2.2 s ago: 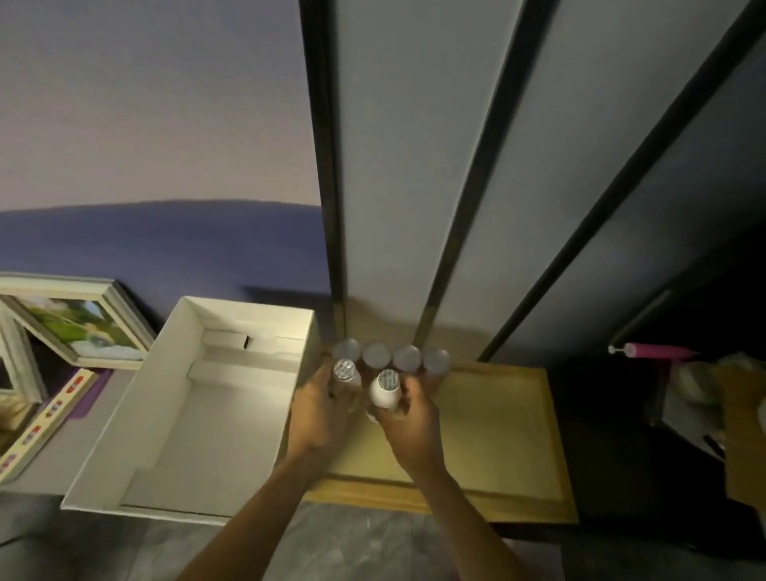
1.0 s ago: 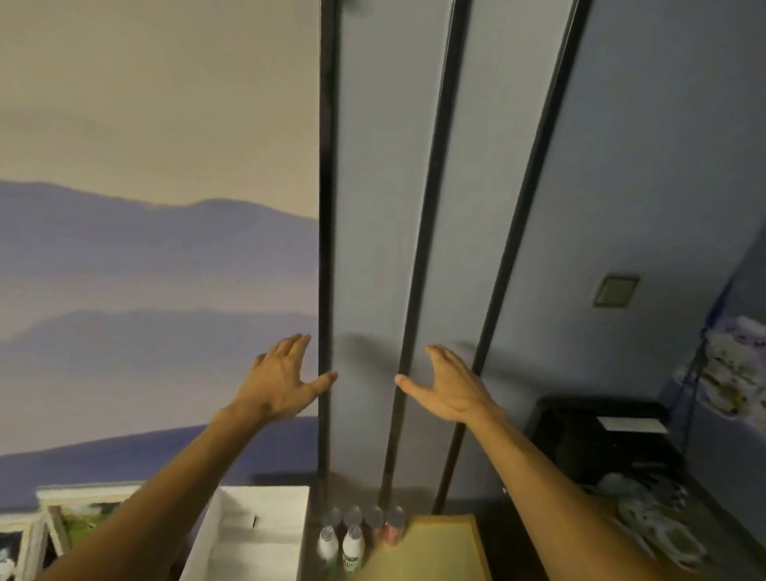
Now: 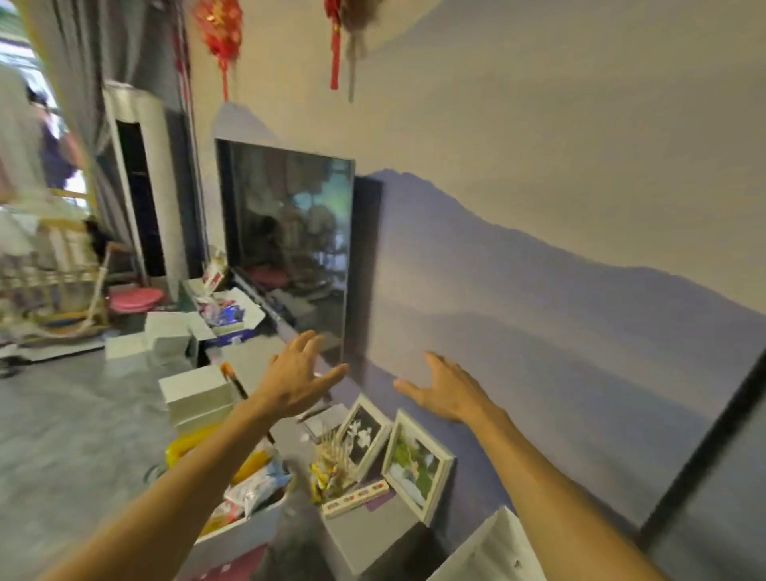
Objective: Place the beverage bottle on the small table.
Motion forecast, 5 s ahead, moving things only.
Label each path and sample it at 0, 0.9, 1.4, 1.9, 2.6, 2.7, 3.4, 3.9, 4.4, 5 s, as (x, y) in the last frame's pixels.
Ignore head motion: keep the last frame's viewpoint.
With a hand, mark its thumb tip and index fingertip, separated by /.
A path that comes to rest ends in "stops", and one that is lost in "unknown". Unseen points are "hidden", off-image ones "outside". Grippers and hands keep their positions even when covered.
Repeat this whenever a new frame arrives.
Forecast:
yellow beverage bottle: hidden (190, 526) (190, 526) (183, 524) (150, 359) (162, 332) (387, 368) outside outside outside
yellow beverage bottle: hidden (158, 469) (172, 513) (176, 504) (193, 350) (203, 327) (433, 387) outside outside outside
left hand: (348, 365)/(326, 335) (133, 470)/(100, 502) (174, 516)/(147, 546) (176, 512)/(156, 529) (164, 352)/(148, 335) (171, 325)/(158, 306) (404, 354)/(399, 326) outside/(662, 545) outside outside
right hand: (396, 379)/(425, 346) (156, 458)/(157, 446) (176, 526)/(162, 514) (180, 516)/(165, 503) (182, 362)/(188, 342) (191, 338)/(201, 321) (413, 390)/(447, 370) outside outside outside

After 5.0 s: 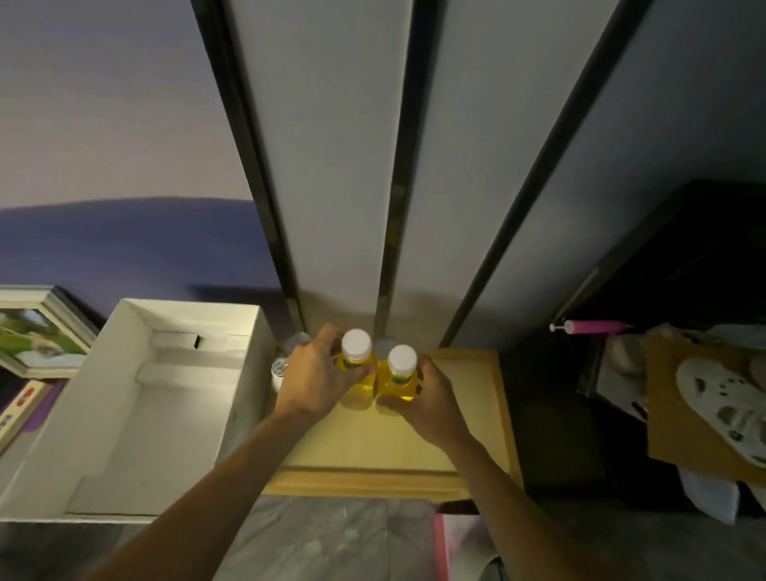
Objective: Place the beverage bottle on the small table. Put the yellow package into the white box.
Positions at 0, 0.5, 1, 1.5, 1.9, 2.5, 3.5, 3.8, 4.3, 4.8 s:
left hand: (372, 372)/(351, 335) (374, 356)/(343, 322) outside unknown
right hand: (378, 400)/(402, 362) (384, 386)/(413, 336) outside unknown

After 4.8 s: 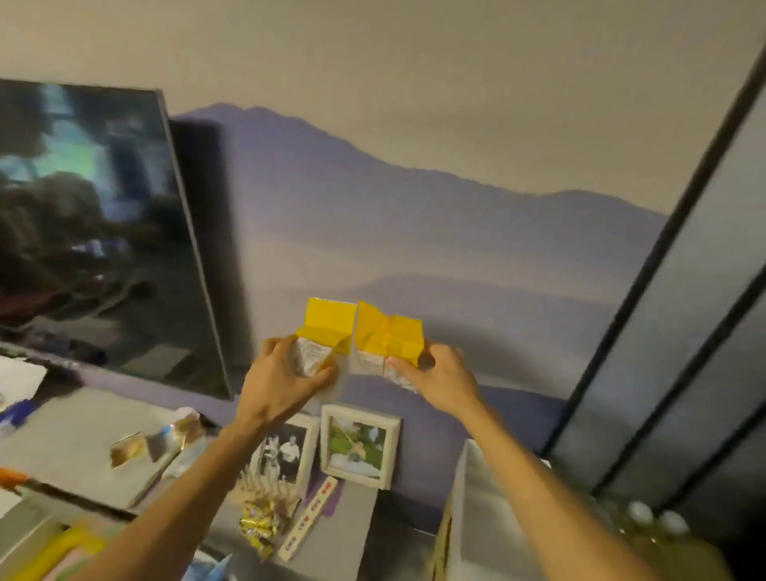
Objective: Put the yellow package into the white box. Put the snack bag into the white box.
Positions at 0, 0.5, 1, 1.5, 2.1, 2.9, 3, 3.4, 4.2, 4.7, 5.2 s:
yellow and white package: (323, 337) (527, 405) (507, 453) (500, 467) (493, 524) stops
yellow and white package: (388, 343) (584, 413) (538, 463) (528, 486) (518, 531) stops
white and blue snack bag: outside outside outside outside outside outside outside outside outside outside (170, 558)
left hand: (336, 368)/(312, 353) (550, 431)/(502, 410) (527, 475)/(488, 454) (517, 485)/(481, 455) (527, 372)/(495, 337) (314, 416)/(254, 373) (227, 450)/(160, 411) outside outside outside outside
right hand: (394, 355)/(405, 362) (580, 428)/(587, 439) (535, 473)/(545, 490) (520, 487)/(534, 489) (588, 387)/(629, 367) (393, 393)/(416, 340) (335, 412)/(359, 353) (102, 516)/(139, 455) outside outside (191, 562)/(163, 529)

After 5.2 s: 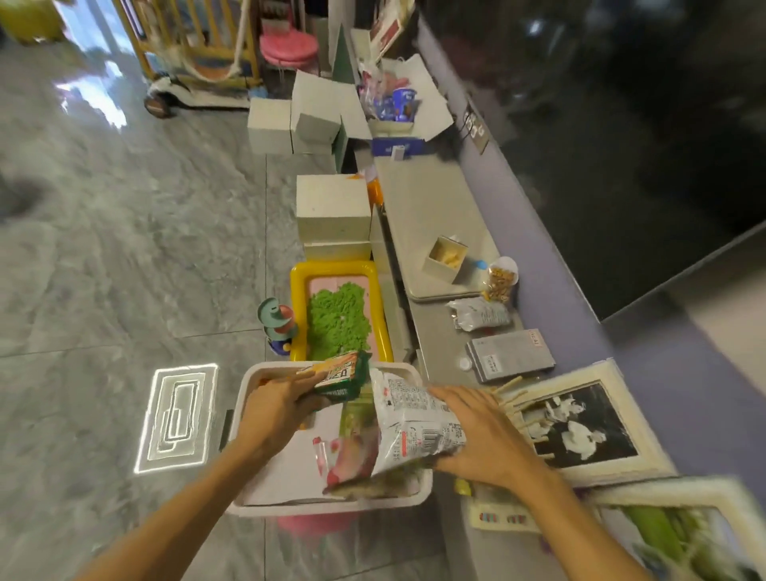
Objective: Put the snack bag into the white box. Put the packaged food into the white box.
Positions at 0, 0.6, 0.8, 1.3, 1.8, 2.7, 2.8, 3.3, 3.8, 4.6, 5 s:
green and orange cracker pack: (336, 376) (503, 261) outside hidden outside outside outside outside stops
white and blue snack bag: (410, 422) outside hidden hidden hidden outside hidden hidden hidden hidden hidden
left hand: (328, 398)/(327, 372) (481, 309)/(523, 230) outside unknown
right hand: (424, 462)/(427, 383) outside unknown

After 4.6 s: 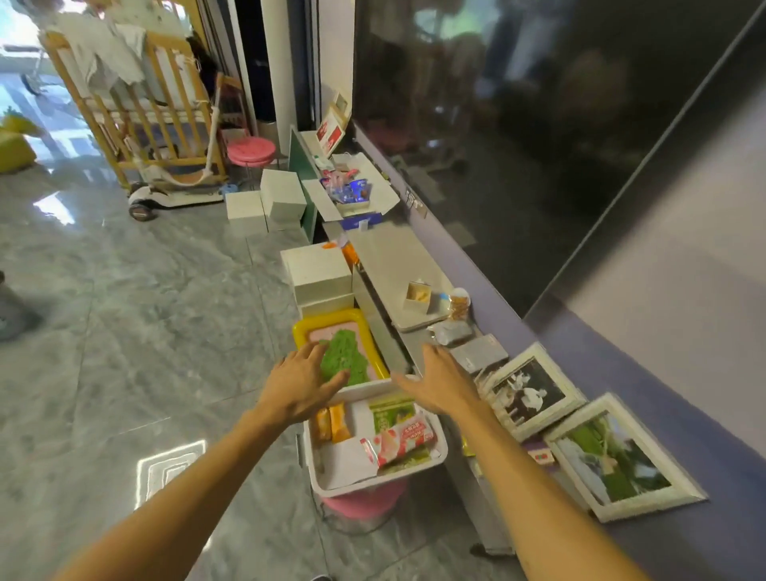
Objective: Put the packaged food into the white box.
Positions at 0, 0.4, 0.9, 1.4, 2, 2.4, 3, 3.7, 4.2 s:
red and white wafer pack: (399, 441) (399, 441) (399, 441) (399, 445) (404, 367) (525, 319) outside outside outside
green sunflower seed bag: (394, 418) (394, 418) (394, 418) (391, 418) (458, 332) (631, 344) outside outside outside
left hand: (351, 368)/(327, 343) (356, 414)/(334, 403) (404, 455)/(386, 425) (397, 464)/(379, 435) (389, 397)/(376, 364) (498, 354)/(485, 297) outside outside outside
right hand: (393, 371)/(423, 337) (375, 406)/(389, 384) (380, 424)/(402, 394) (385, 419)/(403, 397) (451, 320)/(465, 308) (617, 317)/(656, 311) outside outside outside

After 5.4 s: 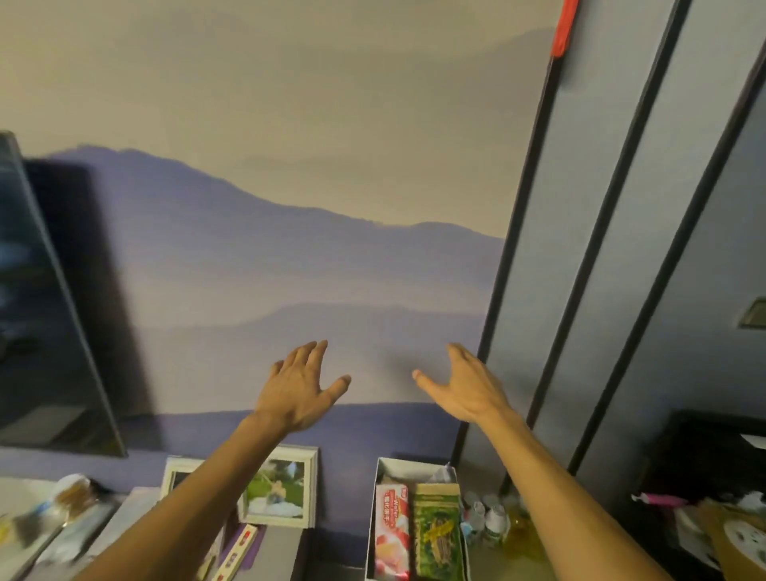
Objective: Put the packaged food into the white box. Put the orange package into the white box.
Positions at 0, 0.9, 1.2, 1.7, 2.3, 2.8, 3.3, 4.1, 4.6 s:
small yellow-orange snack pack: outside outside outside outside outside outside outside (309, 411) (407, 468)
small orange snack pack: outside outside outside outside outside outside outside (358, 400) (442, 460)
left hand: (346, 371)/(323, 337) outside outside outside outside outside outside (313, 440)/(304, 384) (415, 490)/(402, 447)
right hand: (416, 369)/(451, 337) outside outside outside outside outside outside (348, 413)/(356, 404) (432, 466)/(439, 463)

